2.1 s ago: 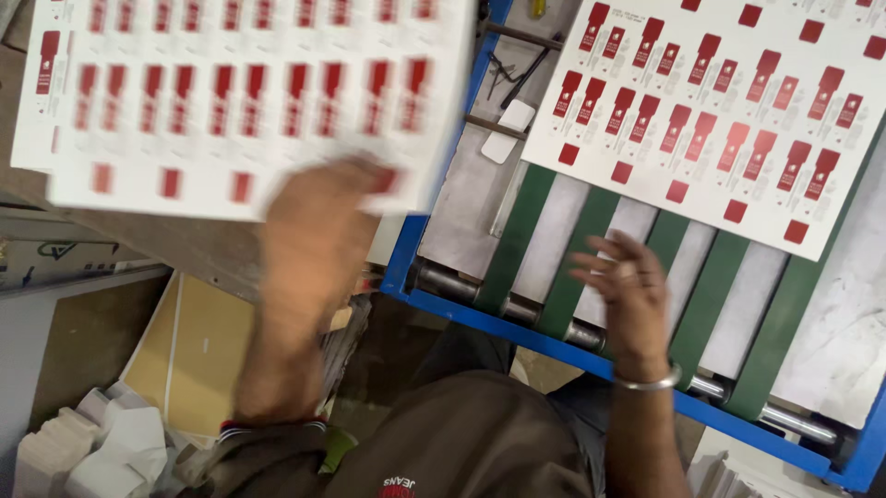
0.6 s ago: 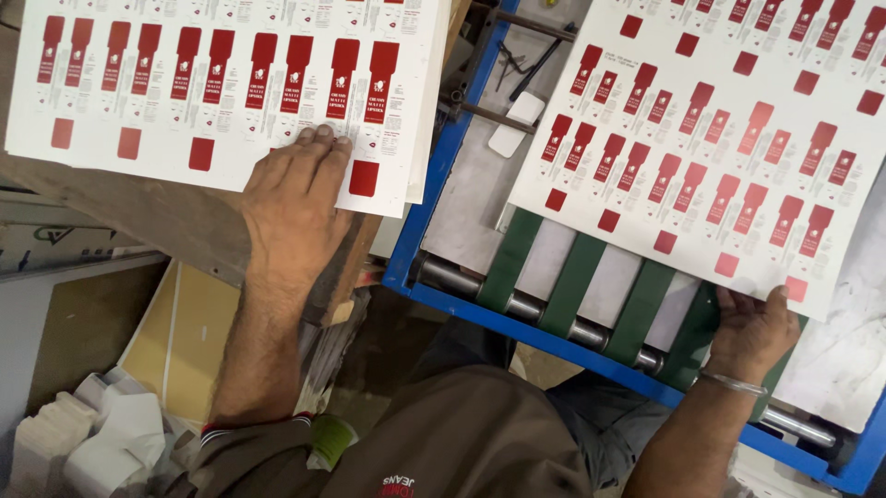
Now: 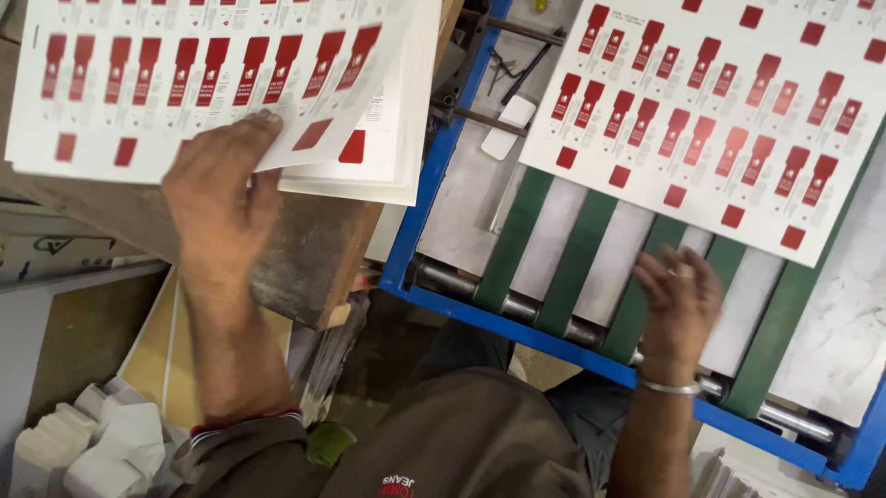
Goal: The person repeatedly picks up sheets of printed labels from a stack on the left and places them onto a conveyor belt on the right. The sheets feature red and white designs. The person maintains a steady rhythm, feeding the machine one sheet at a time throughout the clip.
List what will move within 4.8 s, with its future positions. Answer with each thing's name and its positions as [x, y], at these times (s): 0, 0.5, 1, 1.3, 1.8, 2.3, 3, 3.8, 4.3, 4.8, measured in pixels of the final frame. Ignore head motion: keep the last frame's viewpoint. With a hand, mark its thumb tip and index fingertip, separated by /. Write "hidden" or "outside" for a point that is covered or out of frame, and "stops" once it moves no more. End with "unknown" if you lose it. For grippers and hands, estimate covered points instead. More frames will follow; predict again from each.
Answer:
red and white label sheet: [208, 62] [475, 138] [692, 199] [675, 180] [684, 135] [684, 135] hidden hidden hidden hidden
red and white label sheet: [367, 138] [367, 138] [367, 138] [367, 138] [195, 74] [294, 78] outside outside outside hidden
red and white label sheet: hidden hidden hidden hidden hidden [44, 75] [297, 75] [721, 147] [710, 116] [750, 52]
red and white label sheet: hidden hidden hidden hidden hidden hidden [42, 61] [42, 61] [213, 56] [417, 124]
left hand: [270, 140]/[279, 110] [449, 259]/[431, 187] [342, 172]/[324, 136] [338, 174]/[324, 139] [318, 185]/[310, 139] [425, 201]/[426, 152] [395, 210]/[403, 164] [354, 183]/[344, 144] [332, 188]/[328, 143] [508, 280]/[504, 216]
right hand: [683, 265]/[690, 248] [612, 238]/[631, 209] [762, 307]/[777, 302] [749, 285]/[765, 266] [756, 280]/[739, 267] [576, 221]/[598, 181] [619, 199]/[618, 174] [769, 249]/[787, 230] [775, 237]/[764, 232] [571, 249]/[577, 212]

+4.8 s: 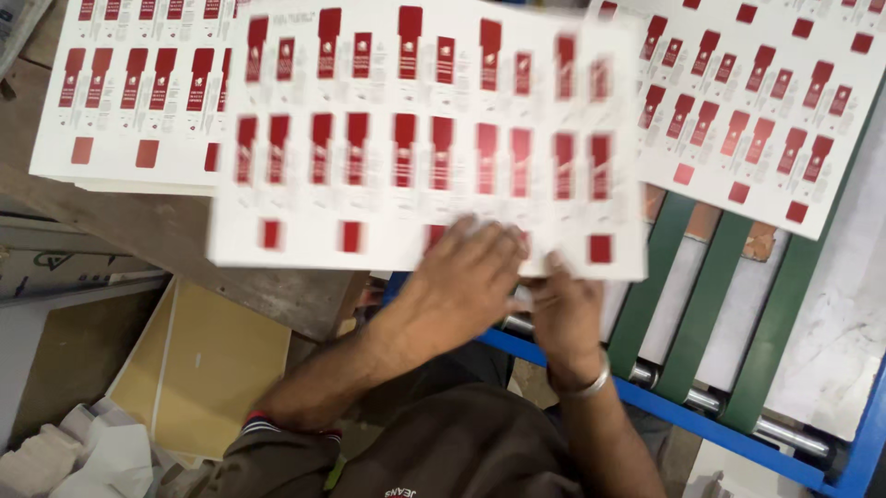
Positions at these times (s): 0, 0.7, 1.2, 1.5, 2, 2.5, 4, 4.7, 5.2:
red and white label sheet: [429, 138] [670, 206] [656, 222] [660, 377] [660, 377] [660, 377] [660, 377] hidden hidden
red and white label sheet: [131, 76] [131, 76] [131, 76] [131, 76] [174, 136] [257, 130] [721, 40] stops
red and white label sheet: hidden hidden hidden hidden hidden outside [204, 98] [683, 194] [672, 219]
left hand: [507, 291]/[503, 231] [335, 181]/[335, 148] [323, 197]/[320, 167] [314, 209]/[310, 182] [315, 220]/[298, 188] [335, 241]/[340, 211] [314, 193]/[303, 151] [358, 193]/[317, 129] [329, 183]/[324, 156]
right hand: [566, 263]/[570, 228] [746, 293]/[764, 274] [777, 281]/[754, 270] [671, 374]/[653, 371] [527, 424]/[527, 406] [546, 404]/[542, 359] [727, 236]/[712, 231] [730, 260]/[745, 244] [735, 273]/[738, 258]

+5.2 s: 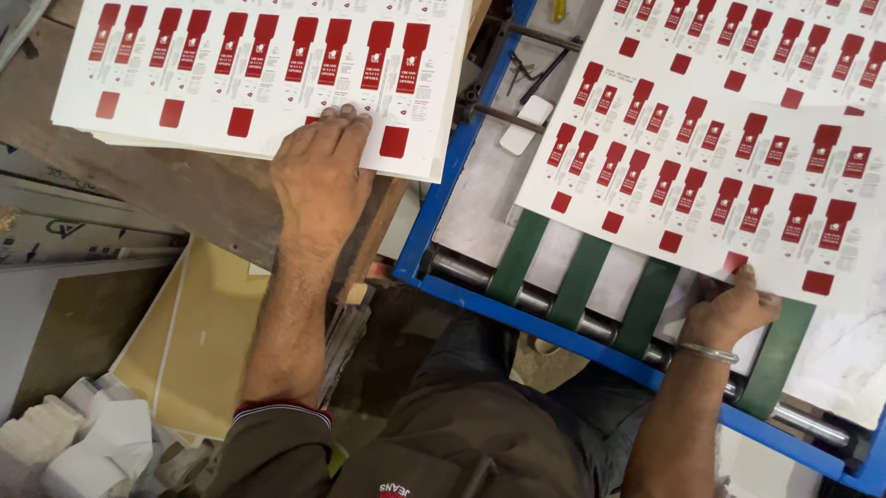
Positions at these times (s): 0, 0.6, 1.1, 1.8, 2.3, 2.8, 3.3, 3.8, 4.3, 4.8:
red and white label sheet: [709, 177] [720, 119] [720, 119] [720, 119] [720, 119] hidden hidden hidden hidden hidden
red and white label sheet: [256, 55] [249, 57] [417, 112] [699, 203] [696, 172] [730, 63] [730, 63] [730, 63] [730, 63] hidden
red and white label sheet: hidden hidden [259, 68] [259, 68] [259, 68] [371, 81] [686, 167] [687, 212] [700, 161] [700, 161]
red and white label sheet: hidden hidden hidden hidden hidden [261, 60] [261, 60] [261, 60] [261, 60] [412, 112]
left hand: [366, 147]/[364, 118] [327, 153]/[319, 115] [488, 252]/[497, 209] [363, 153]/[367, 123] [362, 160]/[363, 125] [433, 199]/[450, 156] [392, 163]/[363, 100] [366, 154]/[358, 123] [362, 162]/[356, 129] [499, 255]/[509, 216]
right hand: [752, 261]/[755, 246] [746, 244]/[732, 239] [547, 255]/[543, 218] [755, 295]/[768, 281] [773, 274]/[750, 265] [606, 266]/[601, 235] [734, 268]/[754, 251] [736, 309]/[750, 295] [745, 296]/[723, 288] [568, 270]/[562, 234]

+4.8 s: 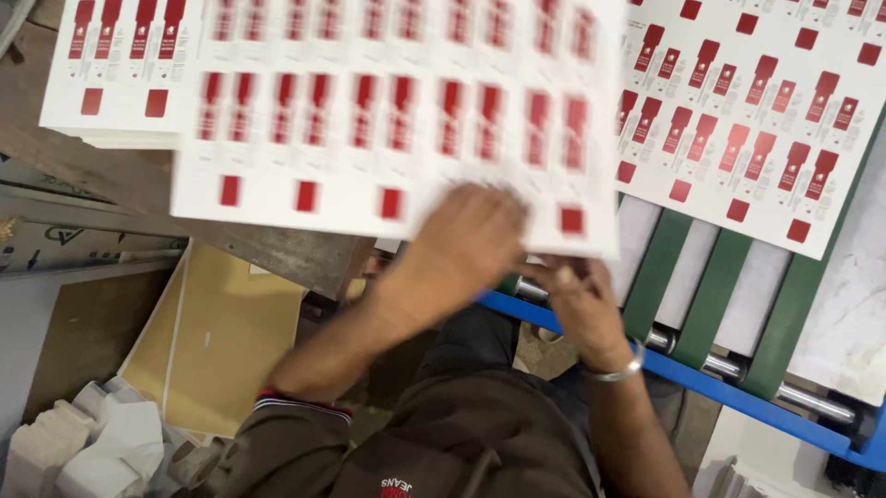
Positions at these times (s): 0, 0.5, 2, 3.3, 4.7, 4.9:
red and white label sheet: [401, 97] [698, 160] [735, 131] [735, 131] hidden hidden
red and white label sheet: [118, 48] [118, 48] [432, 132] [689, 197] [723, 62] [723, 62]
red and white label sheet: hidden hidden [132, 50] [132, 50] [708, 232] [684, 245]
left hand: [498, 244]/[507, 203] [378, 136]/[349, 74] [538, 290]/[546, 238] [365, 136]/[355, 99] [366, 133]/[362, 96] [364, 128]/[360, 97]
right hand: [570, 257]/[563, 220] [759, 273]/[791, 264] [577, 252]/[582, 216] [767, 298]/[750, 283] [755, 314]/[774, 312] [731, 325]/[747, 312]

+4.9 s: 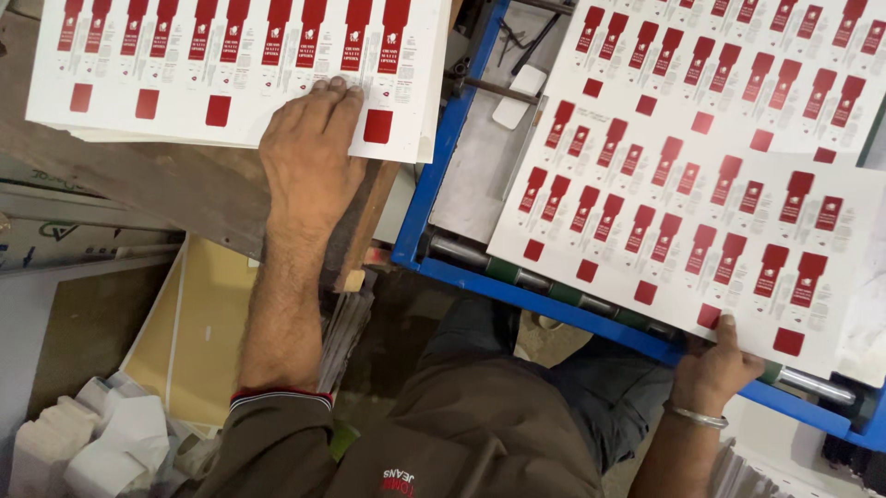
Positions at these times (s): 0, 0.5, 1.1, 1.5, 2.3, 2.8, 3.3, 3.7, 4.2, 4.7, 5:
red and white label sheet: [681, 232] [668, 201] [712, 18] [712, 18] [712, 18] [712, 18] [712, 18] hidden hidden hidden hidden
red and white label sheet: [233, 44] [233, 44] [230, 46] [402, 80] [687, 217] [686, 182] [694, 138] [694, 138] hidden hidden hidden
red and white label sheet: hidden hidden hidden [236, 44] [236, 44] [236, 44] [232, 43] [705, 101] [715, 50] outside outside
red and white label sheet: hidden hidden hidden hidden hidden hidden hidden [233, 7] outside outside [581, 18]
left hand: [358, 123]/[354, 91] [362, 127]/[355, 92] [363, 158]/[351, 100] [497, 228]/[507, 178] [352, 119]/[347, 88] [352, 127]/[347, 87] [334, 143]/[315, 88] [321, 135]/[315, 89] [337, 150]/[332, 101] [333, 104]/[341, 61] [497, 208]/[481, 133]
right hand: [728, 315]/[744, 302] [732, 285]/[723, 273] [719, 253]/[699, 251] [573, 253]/[568, 213] [744, 312]/[762, 304] [752, 276]/[739, 261] [756, 243]/[736, 234] [769, 195]/[784, 178] [776, 152]/[796, 129] [663, 178]/[646, 154] [658, 168]/[680, 149]

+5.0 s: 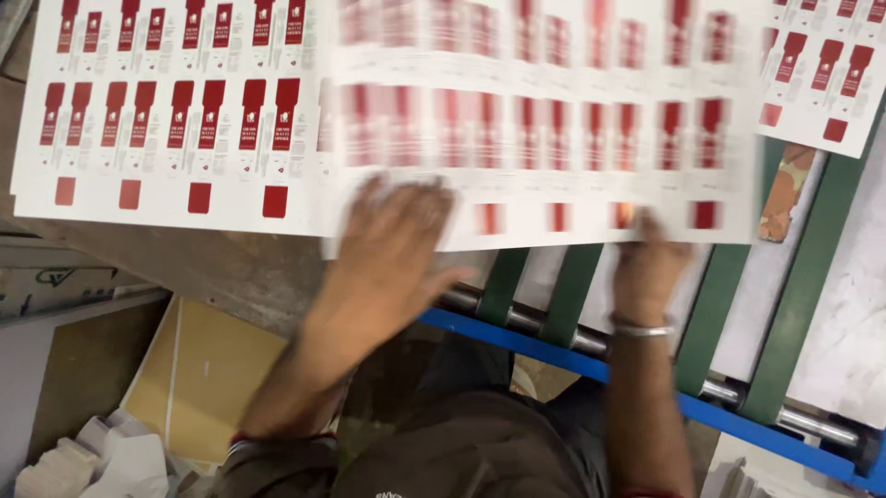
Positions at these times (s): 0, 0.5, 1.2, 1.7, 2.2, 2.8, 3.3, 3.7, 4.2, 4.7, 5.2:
red and white label sheet: [540, 104] [701, 157] [691, 47] [691, 47] [691, 47] [691, 47] hidden hidden hidden hidden hidden
red and white label sheet: [173, 90] [173, 90] [313, 135] [683, 172] [680, 195] [685, 97] [685, 97] [685, 97] [685, 97] [685, 97] hidden
red and white label sheet: hidden hidden [200, 93] [200, 93] [200, 93] [271, 124] [561, 168] [698, 228] [677, 204] [689, 177] [689, 177]
red and white label sheet: hidden hidden hidden hidden hidden [30, 115] [300, 126] [252, 105] [237, 118] [213, 123] [532, 253]
left hand: [469, 279]/[450, 203] [335, 220]/[334, 174] [441, 263]/[446, 210] [352, 192]/[313, 133] [329, 190]/[317, 154] [379, 231]/[374, 206] [336, 219]/[354, 179] [338, 189]/[331, 147] [347, 204]/[321, 153] [315, 216]/[318, 176] [425, 386]/[423, 371]
right hand: [645, 213]/[667, 192] [772, 247]/[796, 222] [573, 281]/[566, 246] [776, 278]/[801, 258] [784, 289]/[791, 267] [620, 284]/[615, 255] [643, 248]/[677, 212] [772, 323]/[792, 313] [754, 295]/[761, 276] [711, 316]/[697, 302] [632, 334]/[662, 301]

